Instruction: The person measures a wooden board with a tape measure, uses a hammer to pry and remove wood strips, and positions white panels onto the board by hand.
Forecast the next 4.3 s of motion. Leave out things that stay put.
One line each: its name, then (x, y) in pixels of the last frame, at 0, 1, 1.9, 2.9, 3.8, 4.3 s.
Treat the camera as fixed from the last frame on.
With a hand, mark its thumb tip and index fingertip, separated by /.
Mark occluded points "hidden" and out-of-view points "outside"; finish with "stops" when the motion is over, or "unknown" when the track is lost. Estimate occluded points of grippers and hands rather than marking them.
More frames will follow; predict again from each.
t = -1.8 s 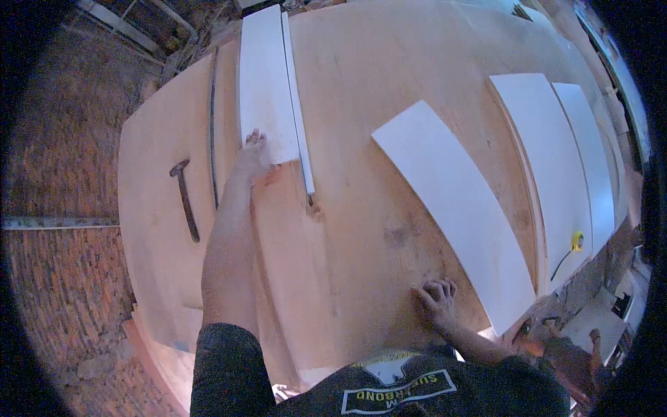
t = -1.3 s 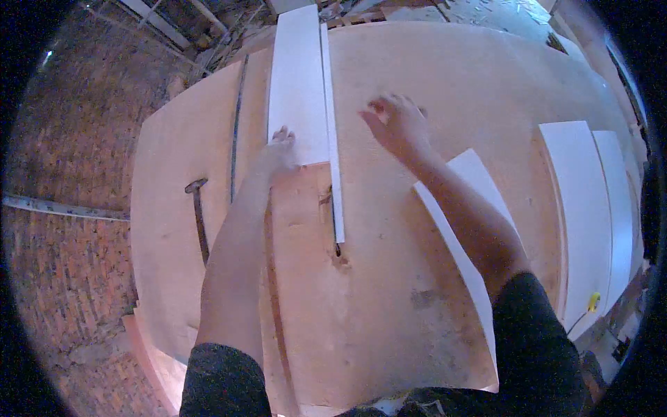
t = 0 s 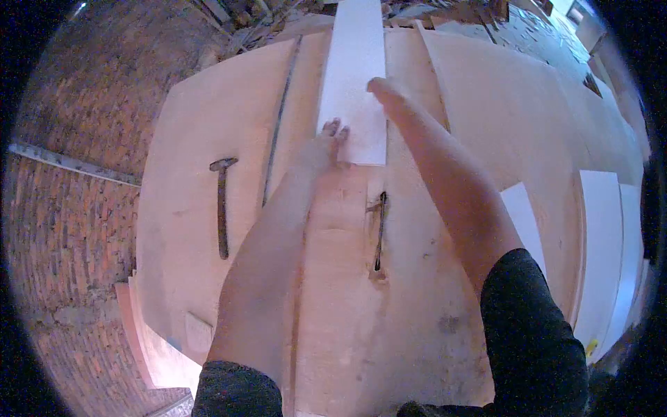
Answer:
white laminated panel: (354, 75) (578, 225) (594, 226) stops
white laminated panel: (524, 224) (524, 224) (522, 322) outside outside outside
left hand: (346, 168)/(344, 128) (281, 408)/(281, 407) outside/(459, 410) outside outside outside
right hand: (369, 92)/(371, 89) (602, 250)/(596, 230) (528, 372)/(551, 355) outside outside outside

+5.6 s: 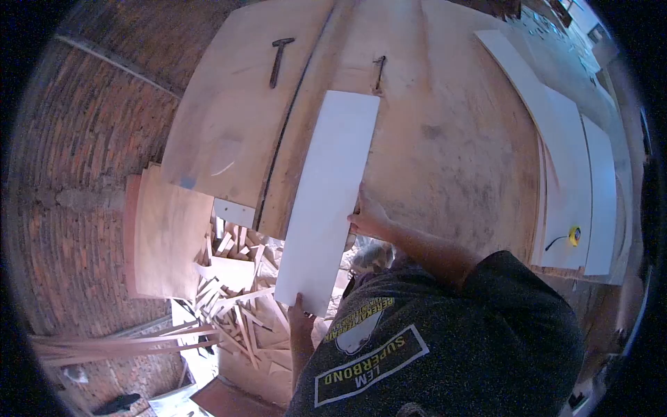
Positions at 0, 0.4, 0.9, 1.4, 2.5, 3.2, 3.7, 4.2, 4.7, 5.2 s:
white laminated panel: (328, 193) (331, 184) (335, 171) (337, 169) (338, 175) (342, 157) (344, 145) (348, 131) (352, 115) (353, 108)
left hand: (298, 295)/(298, 293) (301, 284)/(304, 283) (304, 272)/(307, 271) (303, 265)/(309, 265) (315, 281)/(313, 252) (318, 266)/(317, 234) (322, 254)/(321, 223) (325, 238)/(322, 206) (326, 221)/(326, 189) (328, 209)/(328, 178)
right hand: (353, 220)/(357, 184) (359, 206)/(372, 171) (364, 190)/(372, 155) (360, 182)/(371, 149) (343, 244)/(362, 213) (349, 229)/(366, 198) (351, 214)/(363, 188) (356, 199)/(369, 172) (363, 180)/(375, 154) (359, 178)/(370, 154)

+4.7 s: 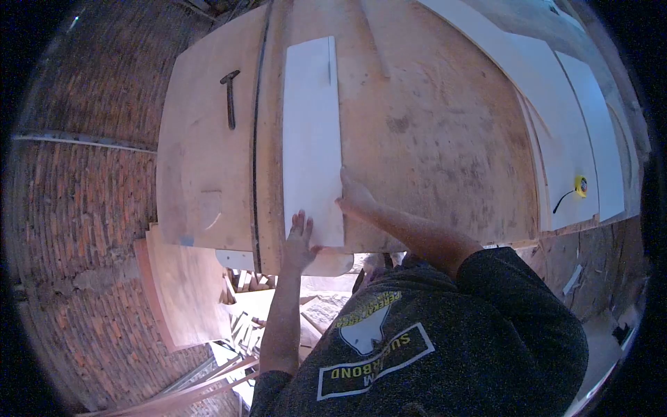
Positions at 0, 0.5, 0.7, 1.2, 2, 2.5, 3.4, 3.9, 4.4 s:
white laminated panel: (313, 137) (311, 130) (308, 133) (307, 132) (307, 106) (305, 91) (305, 78) (308, 71) (315, 56)
left hand: (319, 248)/(310, 218) (318, 237)/(308, 207) (318, 237)/(306, 208) (313, 232)/(306, 206) (309, 202)/(304, 175) (311, 180)/(303, 155) (312, 167)/(304, 141) (315, 155)/(306, 127) (317, 140)/(309, 116)
right hand: (342, 199)/(347, 169) (338, 199)/(341, 172) (340, 243)/(339, 216) (342, 235)/(340, 215) (341, 202)/(340, 182) (339, 179)/(339, 159) (344, 162)/(343, 153) (433, 171)/(435, 161) (465, 173)/(473, 160)

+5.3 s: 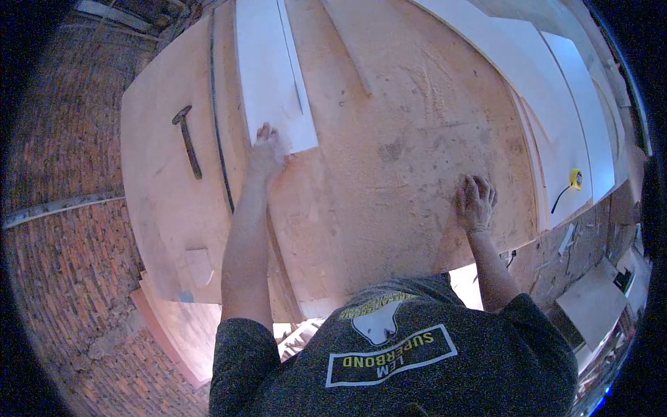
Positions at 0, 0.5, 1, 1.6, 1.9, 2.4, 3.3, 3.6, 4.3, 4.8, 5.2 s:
white laminated panel: (270, 60) (266, 53) (268, 49) (267, 48) (266, 45) (257, 22) (254, 26) (253, 24) (253, 25) outside (515, 69)
thin offcut strip: hidden hidden hidden (294, 52) (294, 52) (294, 52) (300, 33) (366, 35) stops
left hand: (288, 157)/(272, 129) (286, 148)/(269, 120) (285, 140)/(267, 114) (284, 136)/(267, 106) (278, 127)/(265, 98) (265, 84)/(259, 63) (258, 83)/(252, 67) (258, 84)/(251, 67) (237, 73)/(227, 64) (181, 172)/(164, 170) (205, 269)/(186, 267)
right hand: (462, 190)/(470, 176) (462, 190)/(470, 177) (464, 193)/(471, 179) (463, 192)/(470, 179) (464, 194)/(471, 181) (459, 138)/(463, 127) (296, 18)/(307, 4) (302, 24)/(304, 16) (261, 34)/(261, 33) outside (519, 71)/(523, 72)

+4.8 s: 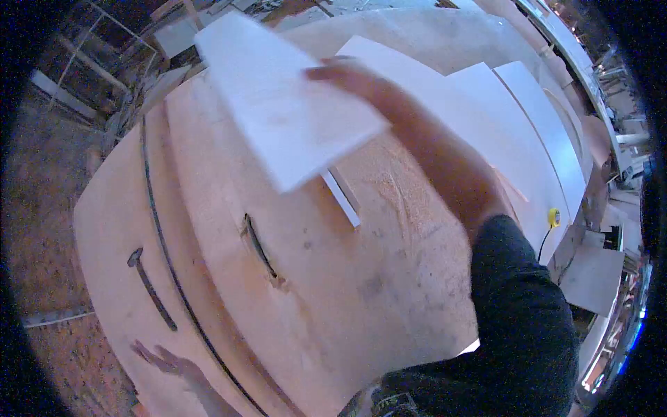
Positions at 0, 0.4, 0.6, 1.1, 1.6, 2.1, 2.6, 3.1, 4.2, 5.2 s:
white laminated panel: (281, 99) (482, 146) (487, 139) stops
thin offcut strip: (331, 182) (331, 182) (331, 182) (331, 182) (331, 182) (331, 182) (285, 134) (216, 394) (216, 394) hidden
left hand: (155, 347)/(135, 343) outside outside outside outside outside outside outside/(430, 416) outside outside
right hand: (303, 78)/(311, 75) (494, 143)/(494, 137) (556, 195)/(557, 191) (500, 310)/(498, 300) (508, 325)/(509, 330) (477, 284)/(478, 273) (316, 184)/(321, 174) (370, 344)/(364, 334) outside (164, 320)/(167, 313)

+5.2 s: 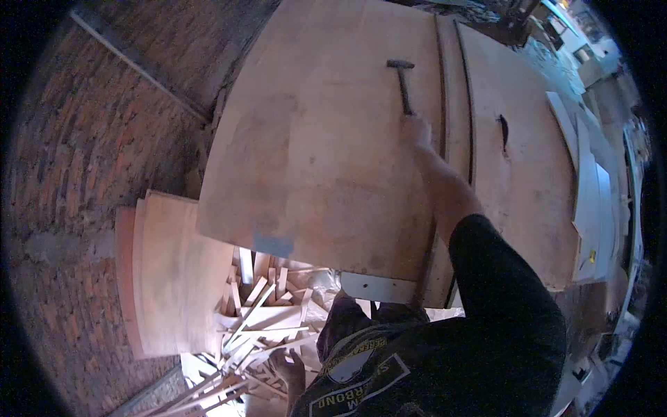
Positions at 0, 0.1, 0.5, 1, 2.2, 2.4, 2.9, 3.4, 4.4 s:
hammer: (404, 94) (403, 103) (401, 181) (386, 203) (359, 197) stops
T-shaped wooden saw fence: (456, 146) (456, 146) (456, 146) (456, 146) (456, 146) (456, 146) (459, 177) (493, 218) (441, 181)
left hand: (290, 351)/(287, 350) (282, 325)/(275, 322) (372, 243)/(366, 202) (309, 190)/(303, 168) (405, 258)/(400, 256) (350, 259)/(353, 259) (344, 257)/(341, 259) (436, 317)/(422, 304) (359, 225)/(336, 212)
right hand: (401, 125)/(405, 125) (406, 142)/(411, 140) (410, 224)/(419, 208) (384, 249)/(392, 237) (492, 282)/(488, 282) (489, 281)/(482, 284) (506, 283)/(498, 293) (513, 348)/(521, 328) (430, 307)/(444, 282)

